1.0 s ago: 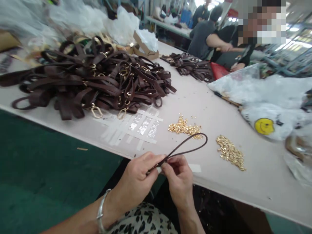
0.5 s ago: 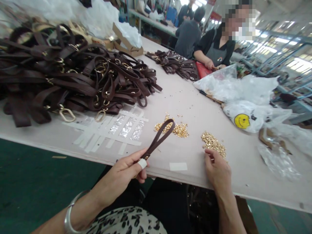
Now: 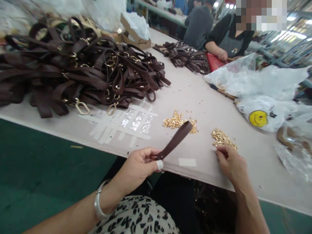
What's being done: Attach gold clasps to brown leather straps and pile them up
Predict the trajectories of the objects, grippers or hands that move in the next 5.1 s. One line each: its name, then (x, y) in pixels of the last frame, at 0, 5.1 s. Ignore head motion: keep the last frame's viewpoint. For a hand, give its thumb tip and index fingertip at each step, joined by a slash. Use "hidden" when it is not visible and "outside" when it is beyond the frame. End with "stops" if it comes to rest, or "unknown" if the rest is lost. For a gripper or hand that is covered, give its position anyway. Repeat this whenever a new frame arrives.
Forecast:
left hand: (167, 165)/(168, 156) (177, 153)/(180, 153)
right hand: (218, 152)/(218, 150) (184, 150)/(181, 150)

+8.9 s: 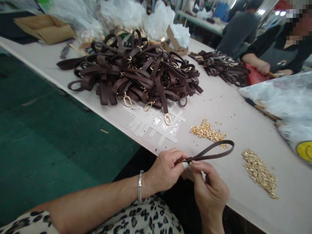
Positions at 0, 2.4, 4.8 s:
brown leather loop strap with gold clasp: (161, 94) (205, 140) hidden
left hand: (183, 165)/(192, 165) (194, 160)/(195, 151) unknown
right hand: (195, 168)/(194, 167) (214, 168)/(216, 164) (247, 159)/(243, 158)

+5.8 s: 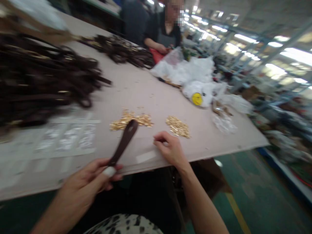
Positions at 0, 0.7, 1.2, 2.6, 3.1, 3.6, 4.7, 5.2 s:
brown leather loop strap with gold clasp: (122, 146) (129, 145) (133, 147) hidden hidden hidden hidden hidden
brown leather loop strap with gold clasp: hidden (12, 119) (12, 119) (18, 118) (82, 133) (38, 145) (20, 154) hidden
left hand: (123, 167)/(122, 165) (114, 175)/(123, 168) (116, 176)/(125, 171) (13, 128)/(24, 125) (62, 154)/(74, 146) (41, 180)/(67, 158) (48, 171)/(56, 159) unknown
right hand: (156, 141)/(154, 140) (126, 169)/(125, 169) (128, 171)/(126, 173) unknown

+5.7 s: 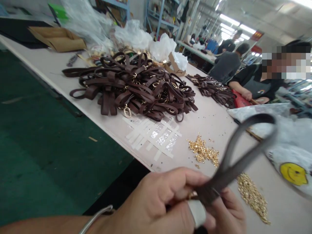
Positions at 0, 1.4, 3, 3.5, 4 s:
brown leather loop strap with gold clasp: hidden (213, 178) (201, 168) (212, 181) (223, 181)

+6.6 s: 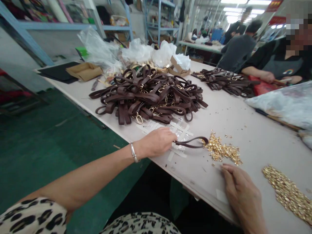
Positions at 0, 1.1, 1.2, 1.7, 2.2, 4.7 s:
brown leather loop strap with gold clasp: (189, 142) (203, 160) (210, 166) (197, 157) (206, 163) outside
left hand: (171, 143)/(175, 144) (187, 180)/(198, 174) (188, 182)/(199, 177) (188, 172)/(189, 163) (199, 185)/(199, 178) outside
right hand: (223, 171)/(222, 168) (198, 179)/(199, 181) (199, 180)/(201, 183) (282, 203)/(282, 197) (282, 198)/(277, 191) outside

